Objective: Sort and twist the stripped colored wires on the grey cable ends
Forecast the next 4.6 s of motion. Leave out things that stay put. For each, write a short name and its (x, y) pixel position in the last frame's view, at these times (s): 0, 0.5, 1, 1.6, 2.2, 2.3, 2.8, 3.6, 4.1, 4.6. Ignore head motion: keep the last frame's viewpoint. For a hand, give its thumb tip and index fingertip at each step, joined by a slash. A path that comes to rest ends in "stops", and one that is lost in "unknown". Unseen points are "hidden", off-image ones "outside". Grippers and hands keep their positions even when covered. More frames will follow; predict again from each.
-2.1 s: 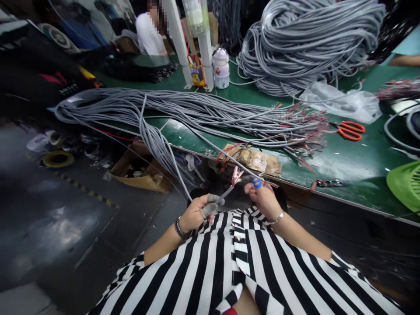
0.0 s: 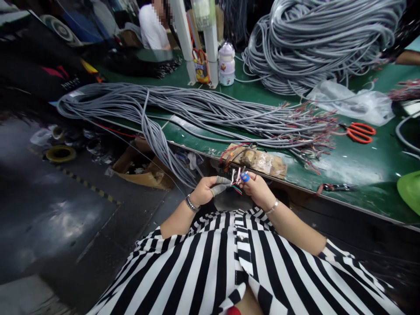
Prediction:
grey cable with stripped end: (188, 184) (193, 185) (194, 187) (191, 188) (195, 189) (195, 190) (192, 195) hidden hidden hidden
grey cable with stripped end: hidden hidden hidden hidden hidden hidden hidden hidden (191, 136) (203, 179)
left hand: (228, 188)/(230, 185) (233, 188)/(235, 186) (231, 194)/(235, 192) (227, 193)/(231, 190) (233, 190)/(237, 187) (234, 191)/(238, 188) (229, 205)/(233, 202) (220, 187)/(224, 179) (233, 144)/(230, 140) (247, 215)/(246, 210)
right hand: (242, 174)/(241, 182) (247, 166)/(241, 179) (250, 167)/(241, 179) (246, 168)/(240, 179) (245, 168)/(242, 178) (245, 168)/(240, 178) (248, 173)/(242, 185) (251, 186)/(251, 195) (246, 194)/(243, 202) unknown

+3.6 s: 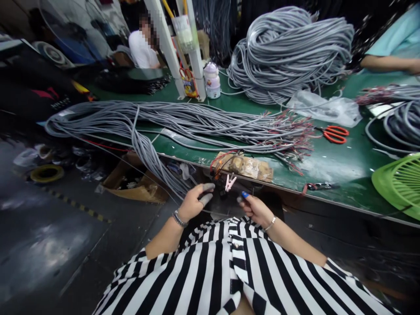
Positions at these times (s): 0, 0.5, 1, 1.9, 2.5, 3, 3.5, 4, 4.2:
grey cable with stripped end: hidden (180, 148) (191, 188) (180, 201) (181, 198) (185, 199) (180, 197) (183, 195) (184, 196)
left hand: (211, 195)/(215, 187) (221, 153)/(219, 149) (235, 220)/(235, 215) (210, 220)/(212, 221) (200, 209)/(209, 214) (216, 221)/(220, 219) (215, 203)/(218, 200) (222, 196)/(223, 193) (225, 197)/(225, 194)
right hand: (241, 191)/(242, 201) (237, 200)/(235, 208) unknown

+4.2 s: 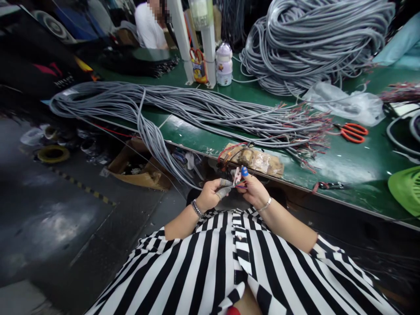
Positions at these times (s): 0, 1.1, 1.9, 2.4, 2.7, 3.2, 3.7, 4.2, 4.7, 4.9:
grey cable with stripped end: (192, 186) (188, 190) (194, 184) (187, 195) hidden hidden hidden hidden hidden hidden
grey cable with stripped end: hidden hidden hidden hidden hidden (208, 126) (211, 136) (216, 114) (197, 191) (179, 198)
left hand: (233, 189)/(232, 186) (225, 198)/(227, 194) (234, 189)/(233, 186) (221, 206)/(224, 203) (216, 196)/(220, 189) (217, 132)/(220, 126) (223, 142)/(222, 137) (239, 107)/(232, 108) (248, 206)/(250, 214) (215, 200)/(222, 207)
right hand: (243, 166)/(240, 179) (245, 169)/(238, 180) (243, 167)/(240, 177) (246, 173)/(242, 183) (243, 190)/(242, 201) (246, 192)/(244, 203) (242, 196)/(243, 203) (240, 196)/(240, 201) (240, 198)/(240, 205) (235, 200)/(232, 200)

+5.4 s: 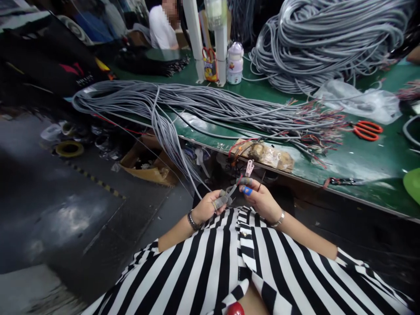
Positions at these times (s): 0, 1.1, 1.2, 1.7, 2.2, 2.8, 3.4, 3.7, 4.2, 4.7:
grey cable with stripped end: (196, 190) (207, 181) (208, 180) (211, 180) (204, 172) (207, 173) (207, 176) (205, 174) (200, 167) hidden
left hand: (228, 198)/(228, 203) (230, 206)/(227, 206) (230, 203)/(231, 205) (241, 208)/(239, 209) (240, 180)/(238, 179) (245, 180)/(242, 179) (241, 189)/(239, 189) (238, 193)/(236, 192) (232, 160)/(232, 157) (232, 139)/(232, 137)
right hand: (243, 188)/(239, 183) (244, 206)/(234, 207) (248, 204)/(237, 205) (251, 197)/(257, 202) (256, 165)/(251, 179) (255, 158)/(249, 169) (261, 162)/(253, 173) (261, 160)/(254, 172) (258, 166)/(249, 178) (251, 180)/(249, 186)

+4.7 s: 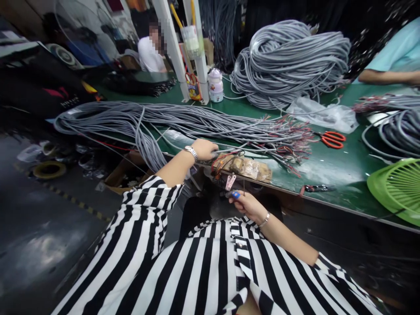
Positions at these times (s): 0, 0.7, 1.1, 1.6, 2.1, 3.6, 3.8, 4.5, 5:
grey cable with stripped end: (180, 149) (191, 187) (174, 197) (181, 200) hidden hidden hidden hidden hidden
grey cable with stripped end: hidden hidden hidden hidden hidden (184, 184) (186, 181) (201, 176) (196, 166)
left hand: (214, 154)/(215, 151) (230, 199)/(226, 200) (207, 204)/(204, 207) (217, 214)/(215, 218) (209, 193)/(213, 190) (209, 215)/(208, 217) (215, 212)/(214, 213) (220, 208)/(217, 203) (218, 204)/(212, 210)
right hand: (232, 193)/(231, 199) (227, 199)/(229, 204) (219, 204)/(217, 200) (218, 206)/(222, 208) (231, 192)/(230, 202) (221, 211)/(226, 211) (225, 207)/(228, 209) (230, 209)/(238, 209) (237, 196)/(238, 199)

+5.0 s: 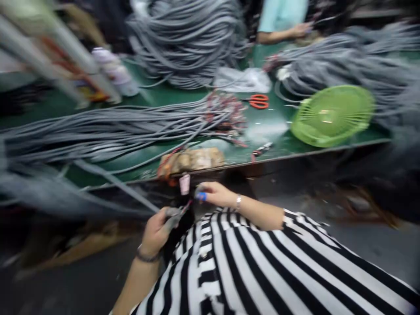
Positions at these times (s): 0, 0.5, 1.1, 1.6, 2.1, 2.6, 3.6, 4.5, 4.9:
grey cable with stripped end: (128, 190) (120, 211) (123, 209) (127, 212) (129, 208) (130, 207) (130, 205) (134, 203) (122, 200)
left hand: (177, 216)/(177, 223) (163, 231)/(170, 230) (164, 238)/(172, 231) (176, 240)/(177, 235) (183, 229)/(183, 226) (181, 234)/(182, 229) (174, 236)/(177, 229) (183, 229)/(182, 228) (177, 206)/(179, 202)
right hand: (192, 198)/(197, 198) (175, 230)/(161, 216) (186, 220)/(179, 226) (184, 214)/(200, 218) (178, 225)/(192, 221) (191, 214)/(198, 214) (191, 222)/(184, 222) (189, 209)/(196, 207) (180, 179)/(189, 187)

